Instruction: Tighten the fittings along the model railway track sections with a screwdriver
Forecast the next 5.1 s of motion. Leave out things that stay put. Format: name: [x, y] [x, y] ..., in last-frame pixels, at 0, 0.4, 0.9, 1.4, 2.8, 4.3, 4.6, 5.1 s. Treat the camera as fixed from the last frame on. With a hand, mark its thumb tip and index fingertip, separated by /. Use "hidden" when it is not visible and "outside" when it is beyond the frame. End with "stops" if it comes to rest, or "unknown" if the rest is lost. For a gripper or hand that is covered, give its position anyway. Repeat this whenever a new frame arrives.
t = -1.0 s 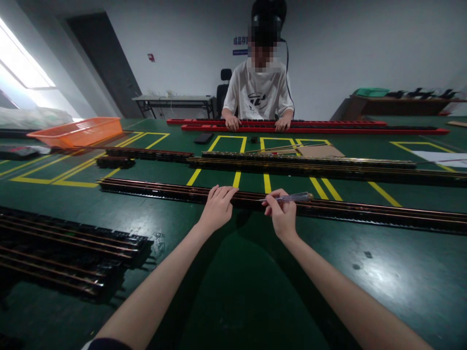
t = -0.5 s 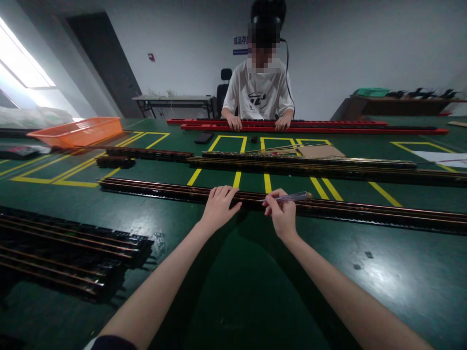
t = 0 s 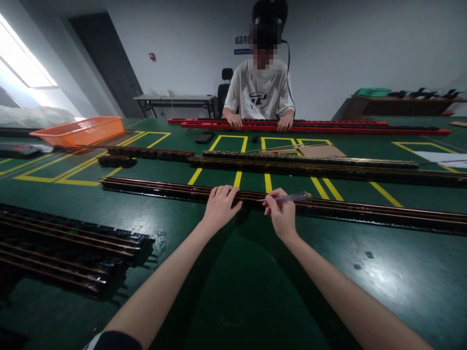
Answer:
long black track section with copper rails: [277, 201] [275, 202] [271, 201] [270, 200] [268, 200] stops
left hand: [240, 200]/[238, 191] [235, 199]/[236, 190] [228, 199]/[237, 190] [228, 199]/[238, 190] [233, 200]/[237, 190] stops

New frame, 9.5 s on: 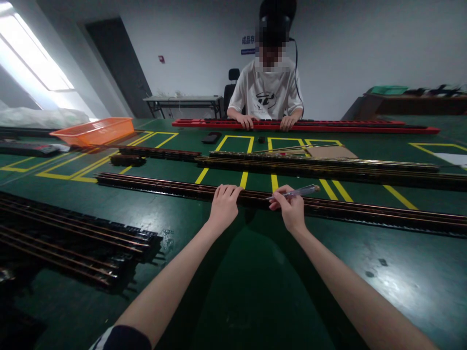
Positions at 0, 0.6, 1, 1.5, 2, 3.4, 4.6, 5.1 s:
long black track section with copper rails: [269, 200] [267, 200] [263, 200] [255, 199] [256, 199] [256, 199] [257, 198] [247, 197]
slim purple-grey screwdriver: [297, 193] [296, 193] [309, 201] [308, 201] [310, 201] [317, 200] stops
left hand: [232, 197]/[242, 190] [244, 200]/[242, 190] [246, 197]/[241, 189] [245, 197]/[247, 189] [245, 197]/[247, 189] [245, 197]/[247, 190] [244, 198]/[254, 191] [236, 198]/[251, 190]
right hand: [272, 192]/[273, 196] [272, 193]/[272, 198] [285, 197]/[283, 199] [281, 198]/[280, 201] [284, 197]/[284, 201] [290, 196]/[289, 201] stops

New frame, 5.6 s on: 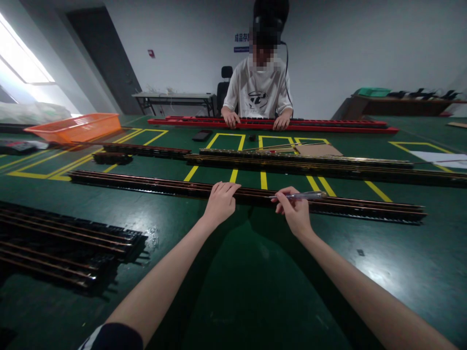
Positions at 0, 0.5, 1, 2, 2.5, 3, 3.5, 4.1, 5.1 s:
long black track section with copper rails: [236, 194] [236, 195] [236, 195] [236, 195] [235, 195] [228, 194] stops
left hand: [230, 195]/[240, 187] [238, 196]/[241, 188] [238, 197]/[241, 188] [238, 196]/[242, 188] [237, 195]/[242, 188] [232, 195]/[242, 187] [231, 195]/[242, 187] [241, 197]/[243, 188] [242, 197]/[242, 187]

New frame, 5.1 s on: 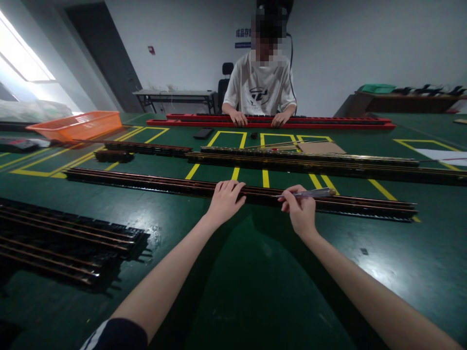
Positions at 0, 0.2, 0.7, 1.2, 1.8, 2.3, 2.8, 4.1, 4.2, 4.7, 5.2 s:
long black track section with copper rails: [230, 192] [230, 192] [229, 191] [228, 191] [219, 190] [218, 189] [213, 189] [213, 189] [213, 189] [213, 189] [208, 188]

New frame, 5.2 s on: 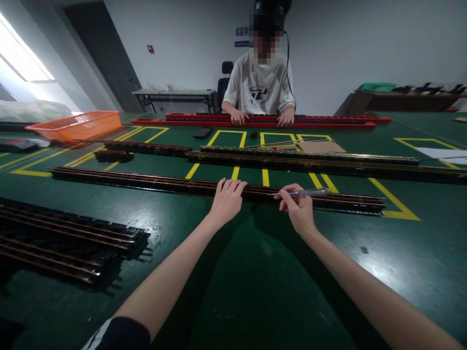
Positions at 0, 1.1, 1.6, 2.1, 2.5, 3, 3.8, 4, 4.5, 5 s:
long black track section with copper rails: [208, 188] [204, 186] [204, 187] [203, 187] [197, 186] [191, 186] [191, 186] stops

